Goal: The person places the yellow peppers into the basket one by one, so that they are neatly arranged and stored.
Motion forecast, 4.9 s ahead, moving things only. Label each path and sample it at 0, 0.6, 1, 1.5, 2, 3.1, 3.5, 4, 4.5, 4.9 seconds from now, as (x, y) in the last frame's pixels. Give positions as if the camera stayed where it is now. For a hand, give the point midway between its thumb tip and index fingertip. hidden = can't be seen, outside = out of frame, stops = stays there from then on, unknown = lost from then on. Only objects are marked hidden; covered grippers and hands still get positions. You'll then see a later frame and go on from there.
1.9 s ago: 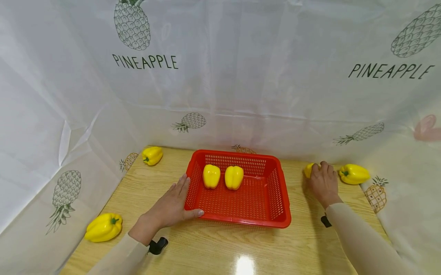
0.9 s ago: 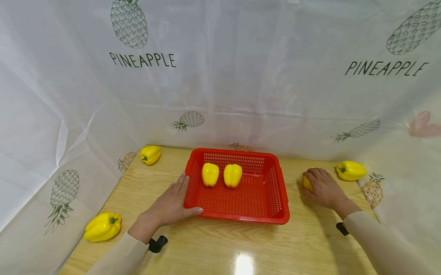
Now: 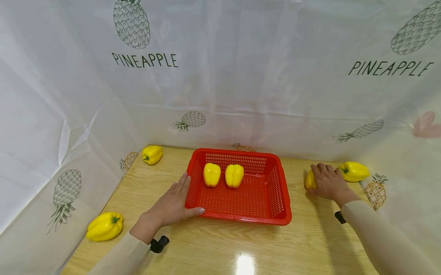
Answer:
yellow bell pepper: (314, 180) (316, 180) (313, 180) (309, 175) (302, 166) (263, 165) (257, 170) (256, 175) stops
right hand: (314, 180) (321, 183) (319, 183) (315, 177) (307, 168) (266, 168) (259, 172) (256, 176) (256, 179) (256, 179)

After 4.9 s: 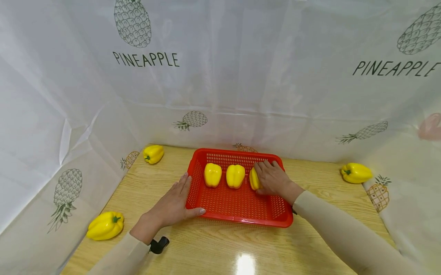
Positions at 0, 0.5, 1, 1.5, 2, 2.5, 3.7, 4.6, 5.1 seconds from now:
right hand: (257, 180) (257, 180) (257, 180) (258, 181) (256, 179) (258, 177) (309, 164) (344, 173) (355, 173)

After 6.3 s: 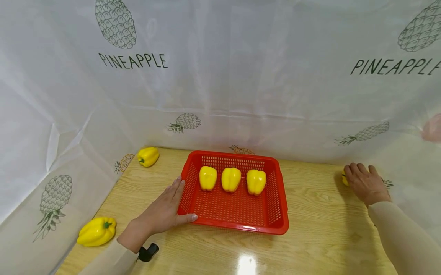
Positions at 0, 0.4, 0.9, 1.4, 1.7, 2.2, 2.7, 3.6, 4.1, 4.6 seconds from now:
yellow bell pepper: (352, 179) (349, 181) (332, 182) (311, 183) (305, 185) (301, 192) (301, 195) (298, 192) (298, 189) (296, 183)
right hand: (359, 180) (350, 181) (334, 182) (313, 186) (307, 187) (306, 192) (307, 200) (304, 194) (305, 192) (303, 186)

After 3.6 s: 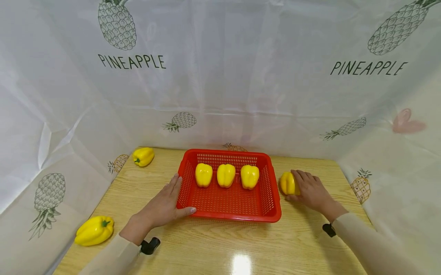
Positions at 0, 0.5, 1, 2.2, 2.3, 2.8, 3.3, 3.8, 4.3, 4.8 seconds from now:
yellow bell pepper: (288, 183) (288, 180) (287, 175) (266, 168) (261, 168) (226, 173) (207, 185) (203, 192) (199, 196) (198, 195)
right hand: (293, 186) (295, 183) (292, 178) (269, 171) (264, 171) (229, 175) (207, 189) (201, 194) (198, 198) (195, 199)

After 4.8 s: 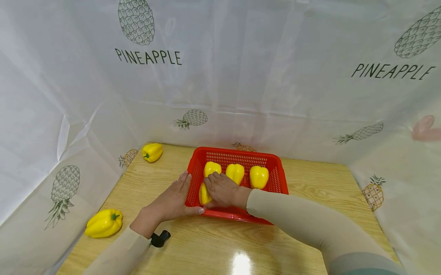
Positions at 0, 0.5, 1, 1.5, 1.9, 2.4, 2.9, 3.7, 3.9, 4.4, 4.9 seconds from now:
right hand: (205, 198) (203, 200) (203, 199) (206, 199) (205, 198) (206, 199) (207, 195) (224, 181) (236, 177) (271, 185) (280, 202)

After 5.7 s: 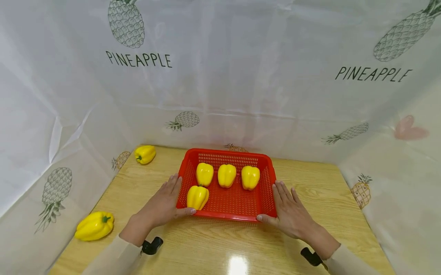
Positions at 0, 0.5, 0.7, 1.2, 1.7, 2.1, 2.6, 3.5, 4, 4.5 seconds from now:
yellow bell pepper: (94, 226) (94, 226) (94, 226) (99, 226) (101, 221) (106, 214) (129, 196) (148, 187) (150, 192) (150, 193)
left hand: (187, 197) (181, 199) (168, 201) (113, 216) (102, 225) (108, 216) (129, 197) (145, 189) (149, 196) (149, 196)

